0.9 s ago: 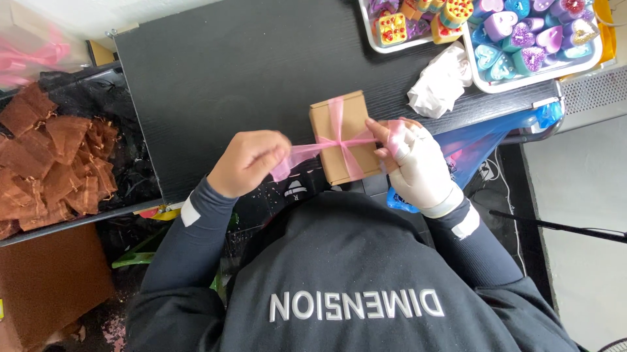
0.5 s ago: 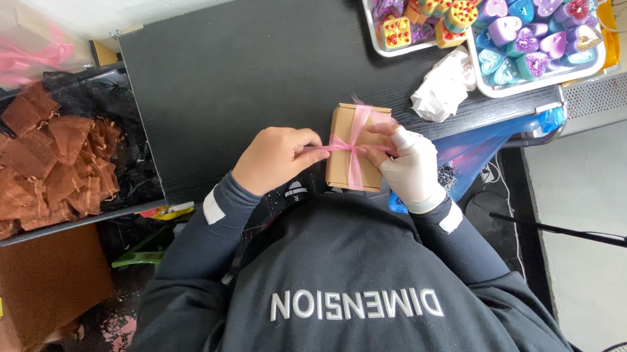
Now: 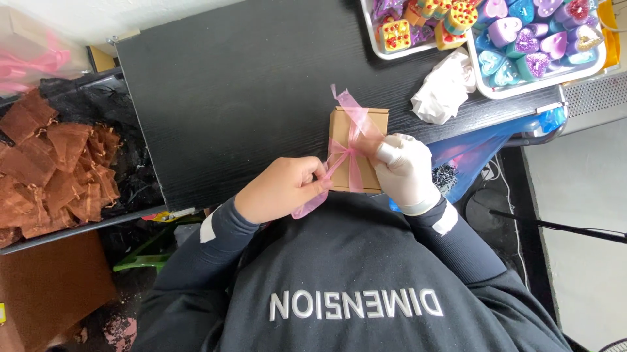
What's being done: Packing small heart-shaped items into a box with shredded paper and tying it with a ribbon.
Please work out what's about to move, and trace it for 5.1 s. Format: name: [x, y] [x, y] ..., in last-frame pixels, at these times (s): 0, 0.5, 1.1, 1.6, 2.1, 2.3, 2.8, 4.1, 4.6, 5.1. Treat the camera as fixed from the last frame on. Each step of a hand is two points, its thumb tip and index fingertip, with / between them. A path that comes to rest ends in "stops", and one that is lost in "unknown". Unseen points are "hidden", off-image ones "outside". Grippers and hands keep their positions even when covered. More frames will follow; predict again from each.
pink sheer ribbon: [350, 151] [351, 150] [353, 147] [359, 144] [362, 160] [362, 150] [360, 149] [357, 151] [359, 159] [354, 154]
left hand: [330, 185]/[322, 186] [283, 210]/[269, 203] [336, 170]/[349, 166] [354, 156]/[368, 143] [354, 164]/[367, 168] [356, 154]/[363, 154] [350, 153]/[347, 144] [355, 153]/[368, 141] [362, 159]/[363, 160] [357, 151]/[350, 132]
right hand: [371, 152]/[356, 143] [370, 152]/[353, 144] [375, 157]/[361, 152] [381, 154]/[374, 153] [364, 153]/[372, 147] [384, 143]/[392, 135] [391, 150]/[388, 148] [349, 192]/[368, 191] [368, 157]/[377, 153] [359, 172]/[366, 139]

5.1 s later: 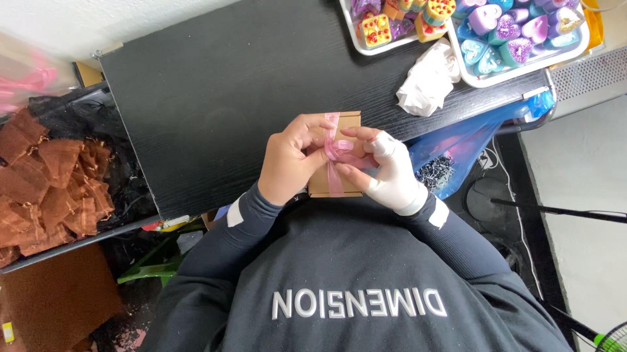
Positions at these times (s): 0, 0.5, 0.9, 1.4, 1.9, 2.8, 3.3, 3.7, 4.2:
small brown cardboard box: [335, 154] [336, 152] [350, 145] [348, 143] [349, 142] [340, 141] [279, 138] [133, 66] [111, 41]
pink sheer ribbon: [335, 150] [336, 155] [345, 149] [343, 146] [346, 148] [337, 148] [271, 133] [121, 60] [109, 36]
left hand: [338, 147]/[329, 128] [333, 156]/[318, 129] [299, 149]/[279, 130] [303, 155]/[291, 138] [301, 157]/[290, 142] [316, 170]/[310, 156] [275, 171]/[281, 155] [188, 106]/[160, 58] [189, 100]/[158, 44]
right hand: [340, 168]/[346, 134] [355, 147]/[358, 150] [381, 136]/[383, 143] [373, 146]/[370, 136] [402, 116]/[402, 121] [376, 117]/[367, 125] [329, 146]/[332, 106] [336, 128]/[332, 113] [321, 133]/[318, 123]

